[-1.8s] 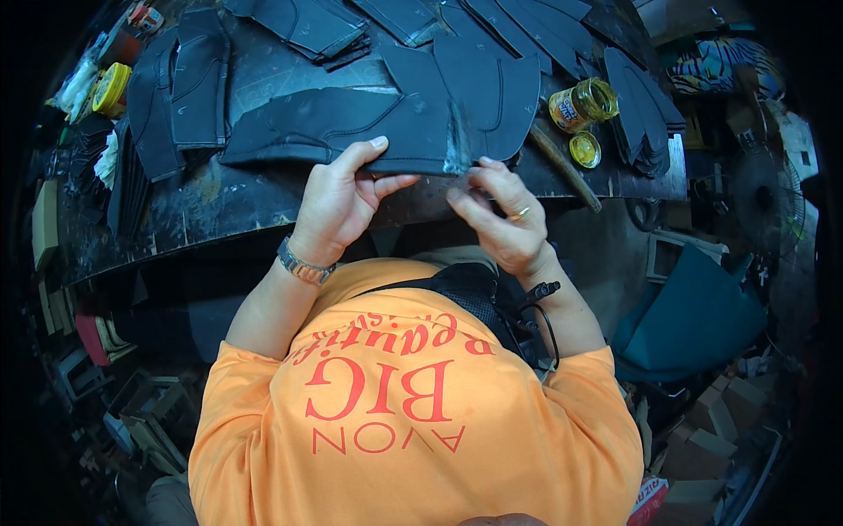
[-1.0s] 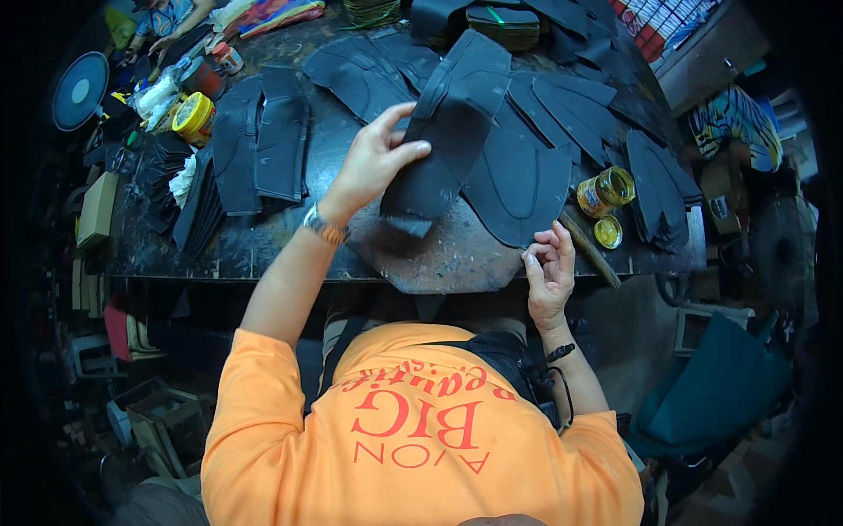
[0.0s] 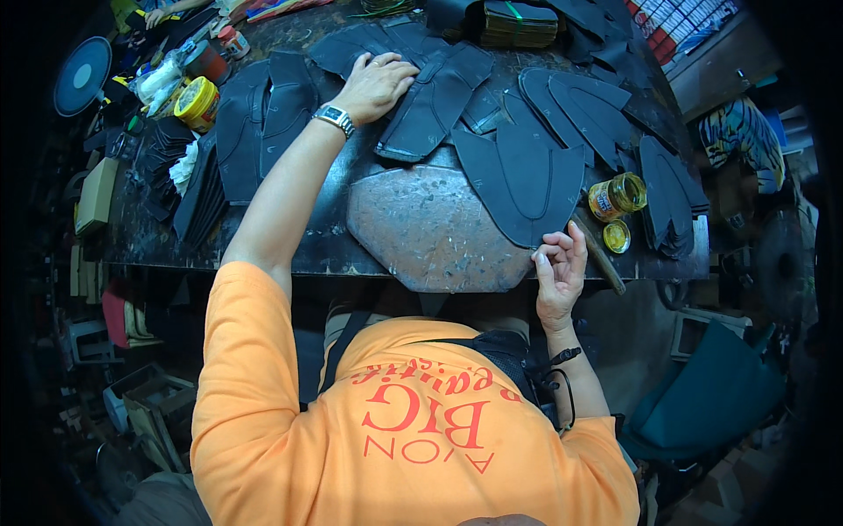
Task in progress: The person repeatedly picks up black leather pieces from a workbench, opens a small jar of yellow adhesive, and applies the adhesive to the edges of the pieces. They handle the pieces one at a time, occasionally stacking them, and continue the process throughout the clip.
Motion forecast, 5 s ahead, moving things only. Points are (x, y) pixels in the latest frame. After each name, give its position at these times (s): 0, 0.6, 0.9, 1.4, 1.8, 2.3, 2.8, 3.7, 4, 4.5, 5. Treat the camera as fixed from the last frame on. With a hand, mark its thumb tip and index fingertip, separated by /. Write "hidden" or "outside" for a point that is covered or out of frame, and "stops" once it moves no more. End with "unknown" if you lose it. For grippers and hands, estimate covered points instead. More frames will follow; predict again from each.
black stitched leather piece: (435, 103) (435, 103) (407, 110) (425, 102) (439, 107) (450, 142) stops
black stitched leather piece: (345, 50) (345, 50) (345, 50) (345, 50) (345, 50) (360, 77) (435, 113) (467, 289) (470, 290) (468, 287) (460, 244)
left hand: (409, 82)/(414, 71) (346, 92)/(356, 71) (383, 99)/(377, 90) (406, 93)/(397, 81) (419, 91)/(429, 69) (333, 107)/(367, 84) (371, 51)/(403, 18) (502, 252)/(505, 250) (504, 249)/(505, 252) (499, 243)/(506, 249) (421, 80)/(434, 77)
right hand: (537, 257)/(569, 222) (541, 255)/(574, 219) (542, 252)/(575, 216) (542, 251)/(577, 215) (546, 249)/(580, 212) (660, 200)/(641, 191) (655, 174)/(647, 171) (545, 248)/(526, 228) (544, 252)/(527, 236) (533, 282)/(521, 276) (494, 296)/(549, 216)

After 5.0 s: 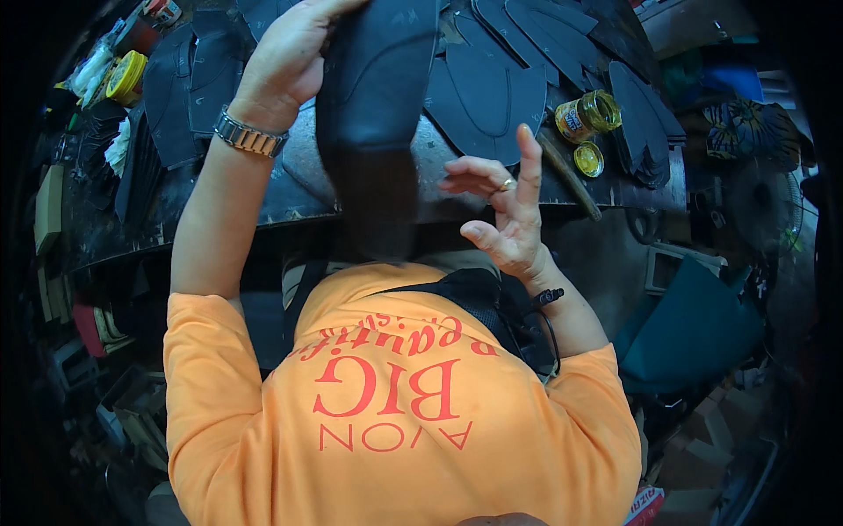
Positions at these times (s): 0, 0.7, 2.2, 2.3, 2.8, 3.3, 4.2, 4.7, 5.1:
black stitched leather piece: (375, 105) (402, 145) (397, 130) (397, 130) (393, 127) (353, 60) (409, 6) stops
black stitched leather piece: (281, 22) (281, 22) (281, 22) (281, 22) (281, 22) (281, 22) (281, 22) (280, 15) (335, 113)
left hand: outside (415, 190)/(420, 166) (422, 144)/(443, 140) (421, 143)/(440, 139) (411, 136)/(436, 135) (360, 93)/(338, 53) (341, 15)/(329, 17) outside/(224, 2) (307, 127)/(306, 114)
right hand: (457, 226)/(513, 130) (624, 102)/(613, 108) (526, 193)/(506, 169) (524, 200)/(504, 179) (509, 211)/(493, 210) (524, 159)/(541, 130) (524, 157)/(559, 124) (527, 155)/(562, 123) (605, 142)/(609, 120)

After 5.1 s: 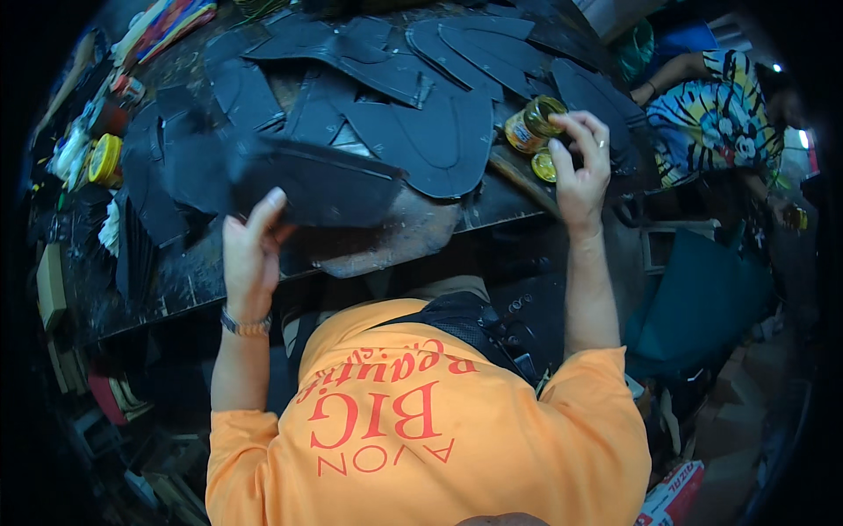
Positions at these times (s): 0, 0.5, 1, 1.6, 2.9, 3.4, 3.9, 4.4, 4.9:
black stitched leather piece: (296, 178) (327, 204) (376, 212) (380, 224) (357, 173) (331, 183) (331, 178) (337, 183) (339, 184)
left hand: (274, 194)/(272, 181) (374, 228)/(375, 195) (401, 179)/(386, 171) (406, 185)/(399, 178) (399, 233)/(402, 210) (364, 195)/(377, 187) (368, 187)/(389, 184) (369, 189)/(391, 185) (363, 187)/(386, 181)
right hand: (556, 145)/(556, 122) (566, 121)/(558, 120) (481, 199)/(464, 173) (470, 189)/(439, 158) (441, 224)/(443, 136) (540, 102)/(548, 106) (541, 172)/(519, 149) (474, 187)/(441, 163) (467, 212)/(441, 212)

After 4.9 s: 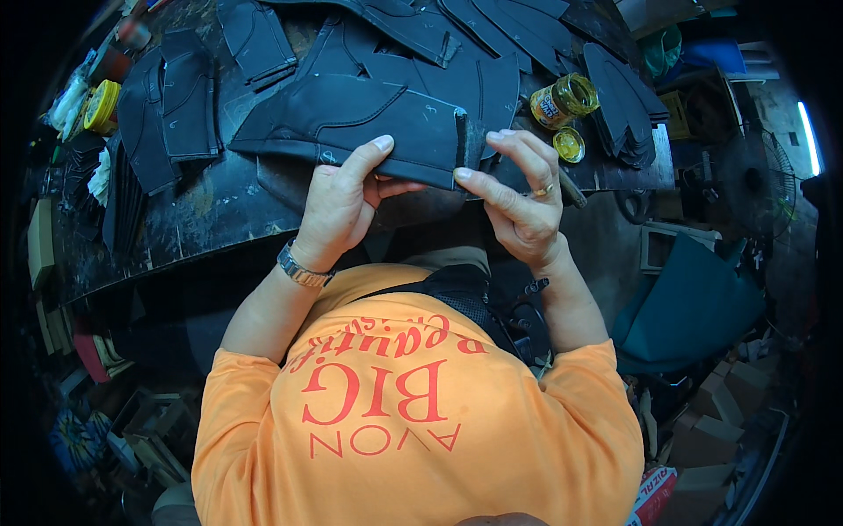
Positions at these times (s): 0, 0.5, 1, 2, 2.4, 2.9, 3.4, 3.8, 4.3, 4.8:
black stitched leather piece: (356, 128) (316, 61) (359, 13) (337, 40) stops
black stitched leather piece: (256, 38) (256, 38) (256, 38) (249, 30) (232, 63) (347, 147) (357, 151) (358, 153) (358, 148) (430, 91)
left hand: (377, 139)/(403, 137) (326, 129)/(316, 78) (354, 27)/(313, 2) (249, 26)/(223, 24) (230, 93)/(240, 71) (372, 168)/(390, 162) (380, 172)/(408, 174) (379, 173)/(409, 176) (376, 162)/(404, 163) (385, 211)/(386, 175)
right hand: (485, 180)/(460, 174) (506, 172)/(496, 154) (490, 166)/(502, 129) (483, 165)/(505, 127) (616, 132)/(585, 105) (607, 76)/(601, 68) (540, 158)/(515, 123) (505, 158)/(485, 125) (486, 191)/(462, 181) (574, 117)/(587, 68)

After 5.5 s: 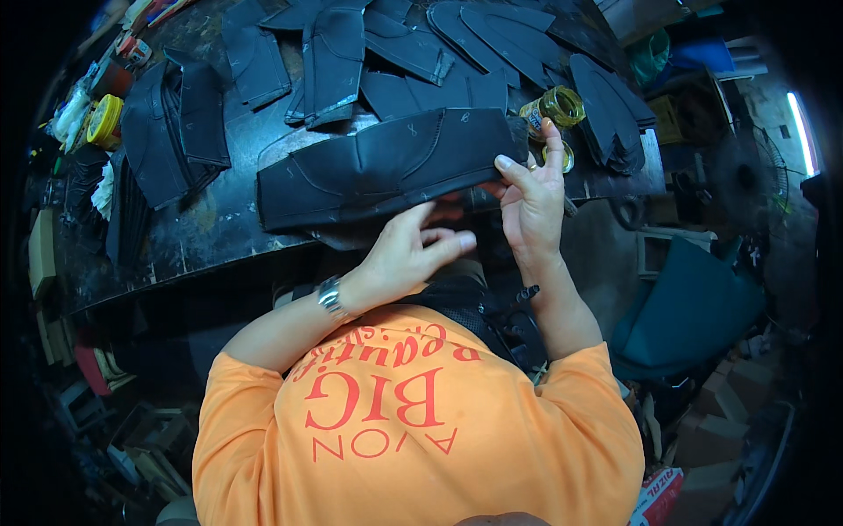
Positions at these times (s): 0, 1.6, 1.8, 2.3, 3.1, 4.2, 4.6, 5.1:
black stitched leather piece: (389, 166) (368, 158) (362, 159) (367, 162) (336, 58) (339, 43) stops
stack of black leather pieces: (199, 112) (199, 112) (199, 112) (199, 112) (199, 112) (199, 112) (196, 107) (172, 123)
left hand: (471, 241)/(465, 197) (419, 180)/(439, 183) (418, 184)/(437, 185) (421, 188)/(438, 188) (427, 78)/(423, 103) (260, 56)/(222, 42) (214, 83)/(200, 54) (158, 112)/(127, 96)
right hand: (501, 162)/(544, 119) (502, 220)/(483, 218) (512, 211)/(498, 203) (514, 185)/(483, 170) (510, 166)/(533, 139) stops

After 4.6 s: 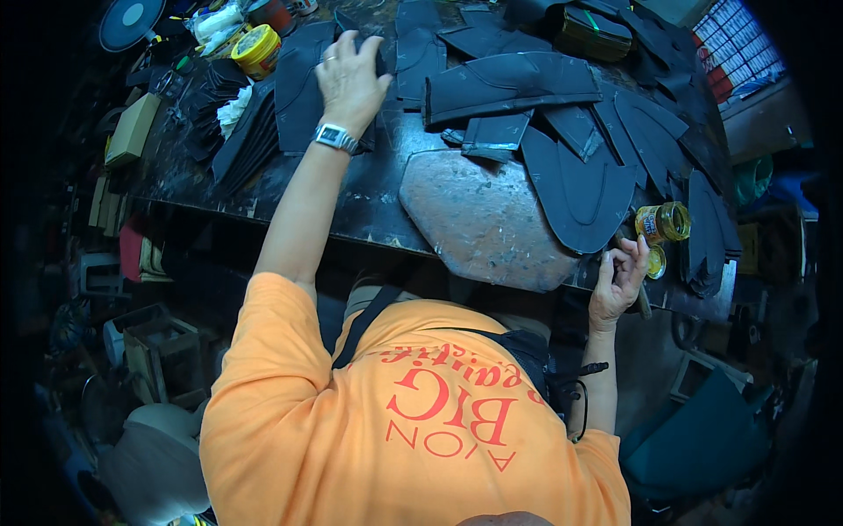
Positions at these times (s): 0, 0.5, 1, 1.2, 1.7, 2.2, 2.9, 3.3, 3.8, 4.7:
black stitched leather piece: (419, 55) (419, 55) (419, 55) (420, 48) (389, 42) (478, 213) (501, 218) (500, 221) (498, 218) (566, 228)
stack of black leather pieces: (353, 79) (326, 83) (311, 87) stops
left hand: (380, 66)/(377, 33) (321, 68)/(294, 36) (389, 63)/(373, 40) (433, 65)/(390, 32) (385, 10)/(355, 5) (499, 237)/(505, 229) (524, 241)/(543, 244) (524, 241)/(539, 247) (525, 238)/(531, 236) (470, 268)/(481, 241)
right hand: (606, 257)/(641, 237) (606, 256)/(642, 235) (605, 255)/(642, 235) (604, 255)/(641, 234) (602, 254)/(641, 234) (685, 216)/(680, 213) (641, 273)/(639, 254) (603, 272)/(601, 241) (591, 284)/(585, 266) (667, 241)/(679, 203)

